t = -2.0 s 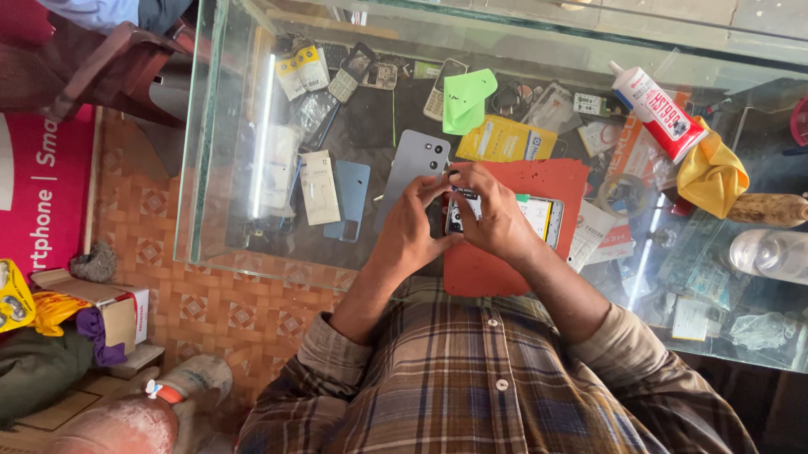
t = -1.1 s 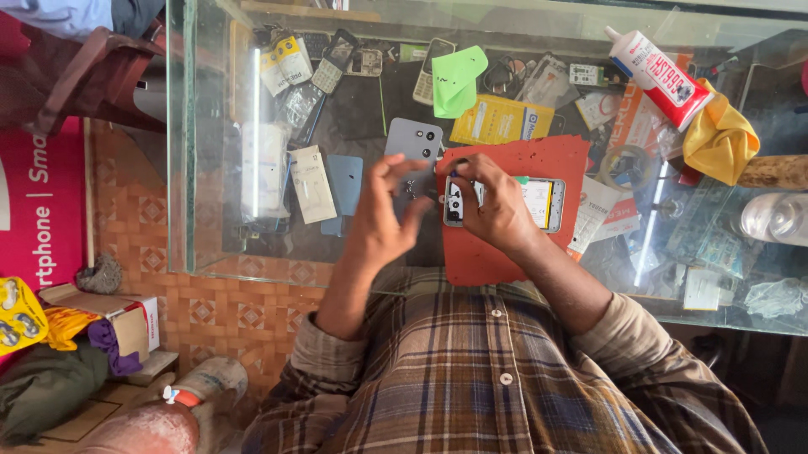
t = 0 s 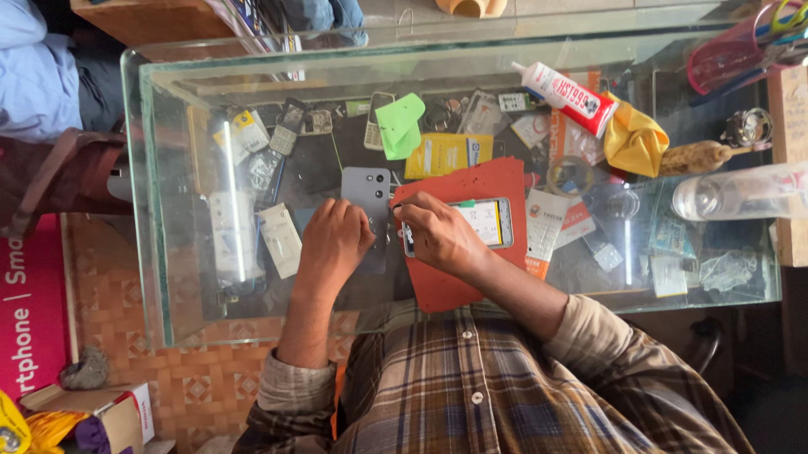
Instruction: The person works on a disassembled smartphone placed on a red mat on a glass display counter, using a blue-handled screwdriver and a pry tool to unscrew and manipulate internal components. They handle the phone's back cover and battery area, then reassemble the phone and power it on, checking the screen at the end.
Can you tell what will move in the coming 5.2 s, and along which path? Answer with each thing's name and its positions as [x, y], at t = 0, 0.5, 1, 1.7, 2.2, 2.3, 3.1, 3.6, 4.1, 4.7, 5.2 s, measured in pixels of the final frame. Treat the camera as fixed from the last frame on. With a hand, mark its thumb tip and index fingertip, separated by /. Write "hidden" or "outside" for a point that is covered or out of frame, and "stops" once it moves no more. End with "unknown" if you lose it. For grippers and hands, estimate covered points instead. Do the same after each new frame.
blue-handled screwdriver: [399, 211] [495, 190] [491, 218] [475, 249] [454, 260] [458, 259] [440, 232] [426, 245] [416, 250] stops
tiny screw: hidden [369, 227] [428, 248] [440, 248] [426, 245] [428, 244] hidden hidden hidden hidden hidden
left hand: [365, 229]/[359, 226] [368, 233]/[358, 228] [428, 251]/[405, 233] [443, 254]/[418, 231] [436, 250]/[415, 230] [436, 250]/[415, 230] [406, 244]/[395, 224] [400, 261]/[395, 239] [403, 265]/[395, 244] [416, 264]/[383, 233] [416, 265]/[382, 233]
right hand: [411, 221]/[400, 205] [475, 202]/[524, 183] [479, 228]/[529, 206] [455, 255]/[505, 253] [442, 267]/[464, 263] [441, 265]/[467, 263] [439, 238]/[454, 233] [431, 253]/[437, 243] [427, 265]/[418, 257] [413, 267]/[416, 252] [423, 268]/[415, 256]

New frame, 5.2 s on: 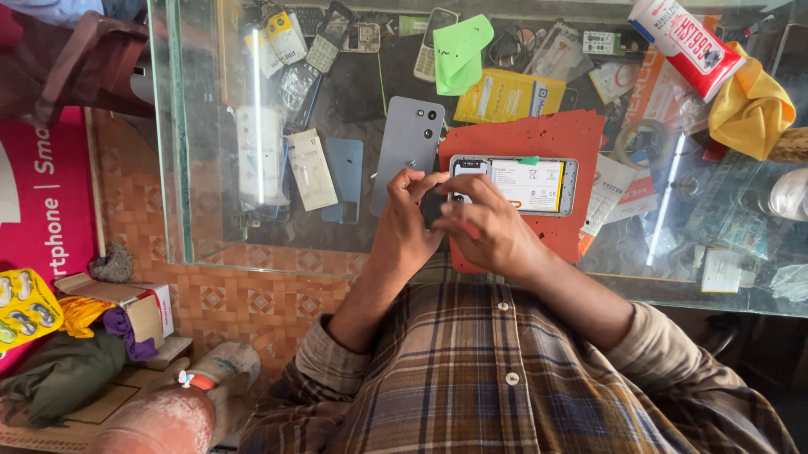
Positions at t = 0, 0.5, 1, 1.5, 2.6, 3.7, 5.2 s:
blue-handled screwdriver: [453, 204] [455, 205] [452, 211] [499, 193] [617, 261] [587, 194] [578, 195]
tiny screw: hidden hidden hidden hidden [541, 232] [556, 188] hidden
left hand: [447, 218]/[419, 178] [451, 219]/[417, 179] [448, 213]/[417, 178] [395, 183]/[396, 175] [534, 239]/[516, 220] [527, 194]/[549, 166] [545, 224]/[539, 192]
right hand: [456, 223]/[451, 209] [450, 228]/[447, 218] [446, 227]/[452, 217] [478, 204]/[513, 189] [584, 248]/[665, 274] [577, 198]/[613, 203] [556, 196]/[602, 193]

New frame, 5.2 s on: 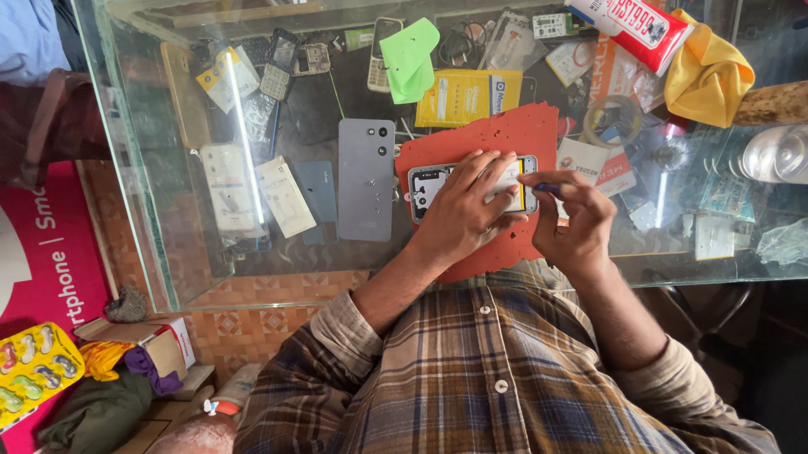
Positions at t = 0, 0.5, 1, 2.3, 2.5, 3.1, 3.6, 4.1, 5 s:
blue-handled screwdriver: [548, 188] [545, 182] [559, 182] [593, 187] [578, 199] [550, 262] [549, 208] [561, 156] [551, 156]
tiny screw: hidden hidden hidden hidden [389, 203] [497, 242] [512, 198] [526, 160] hidden
left hand: [523, 219]/[512, 187] [519, 220]/[511, 187] [499, 220]/[497, 196] [360, 191]/[348, 191] [386, 208]/[366, 206] [493, 247]/[469, 231] [517, 199]/[493, 178] [507, 180]/[524, 130] [524, 217]/[514, 171]
right hand: [528, 190]/[569, 183] [527, 191]/[562, 187] [537, 183]/[585, 177] [566, 195]/[634, 186] [549, 202]/[622, 193] [520, 254]/[594, 278] [542, 203]/[578, 215] [556, 163]/[591, 157] [530, 159]/[577, 150]

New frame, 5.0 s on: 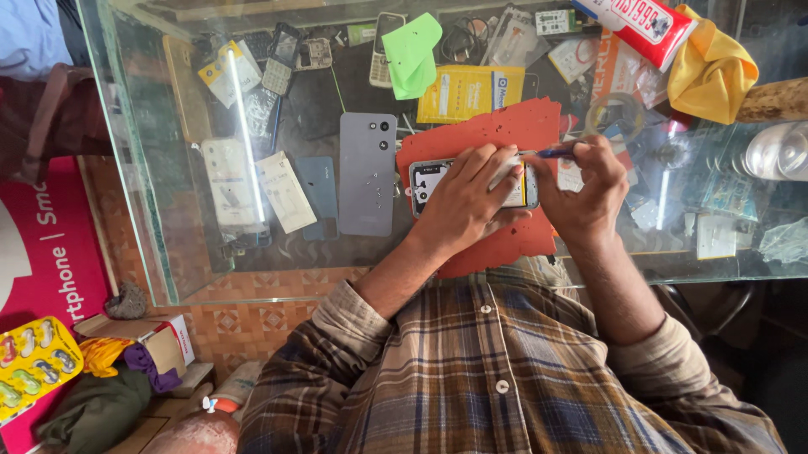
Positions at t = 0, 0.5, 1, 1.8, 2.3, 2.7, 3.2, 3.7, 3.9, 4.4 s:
blue-handled screwdriver: [553, 153] [548, 154] [543, 153] [504, 138] [480, 129] [489, 127] [547, 153] [566, 149] [562, 153] [576, 160]
left hand: [525, 214]/[516, 168] [525, 215]/[515, 168] [522, 215]/[516, 167] [488, 199]/[497, 161] [479, 193]/[479, 158] [489, 197]/[489, 159] [374, 174]/[373, 164] [371, 186]/[369, 180] [369, 193]/[368, 183] [378, 180]/[368, 178]
right hand: [532, 156]/[579, 147] [534, 149]/[576, 142] [538, 155]/[569, 147] [492, 149]/[494, 139] [485, 160]/[492, 138] [488, 153]/[500, 131] [532, 156]/[555, 149] [548, 159]/[596, 148] [546, 156]/[588, 148] [553, 154]/[607, 155]

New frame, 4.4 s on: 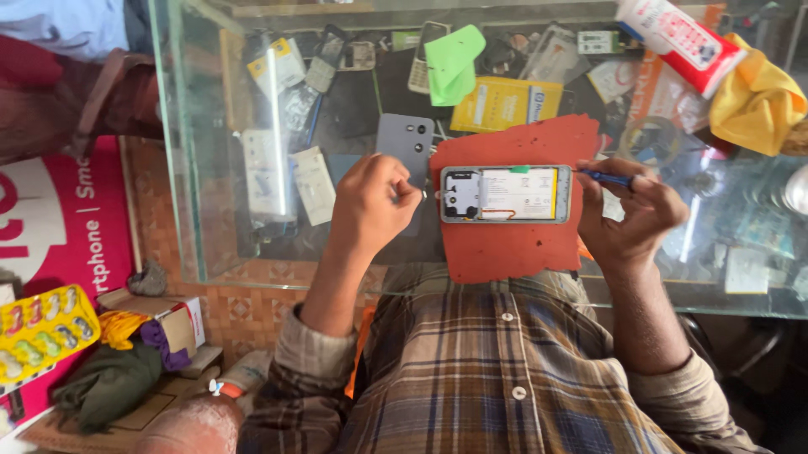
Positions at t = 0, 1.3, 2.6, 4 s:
blue-handled screwdriver: [607, 178] [599, 261] [585, 223] [577, 218]
tiny screw: [423, 192] [556, 234] hidden hidden
left hand: [407, 181]/[397, 177] [550, 238]/[532, 220] [549, 230]/[541, 200] [531, 223]/[554, 207]
right hand: [583, 171]/[641, 175] [579, 251]/[626, 276] [563, 220]/[614, 216] [566, 222]/[602, 217]

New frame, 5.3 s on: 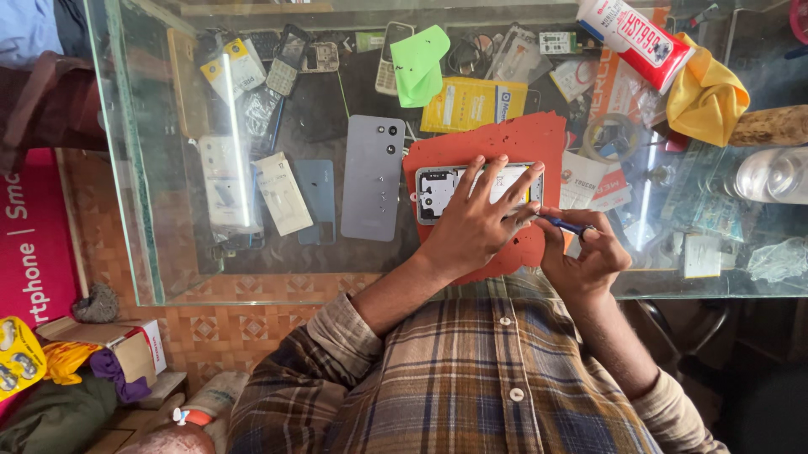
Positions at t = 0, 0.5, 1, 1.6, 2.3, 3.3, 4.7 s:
blue-handled screwdriver: [564, 224] [561, 220] [578, 212] [640, 214] [580, 271] [570, 220] [595, 203]
tiny screw: hidden hidden hidden hidden [493, 250] [532, 215] hidden
left hand: [512, 220]/[537, 200] [523, 219]/[534, 201] [394, 195]/[397, 181] [383, 211]/[379, 213] [489, 253]/[465, 240] [531, 225]/[508, 193] [526, 227]/[521, 223]
right hand: [542, 217]/[589, 229] [544, 214]/[587, 228] [549, 211]/[607, 212] [602, 203]/[688, 213] [541, 265]/[622, 279] [556, 218]/[598, 233] [574, 206]/[635, 199]

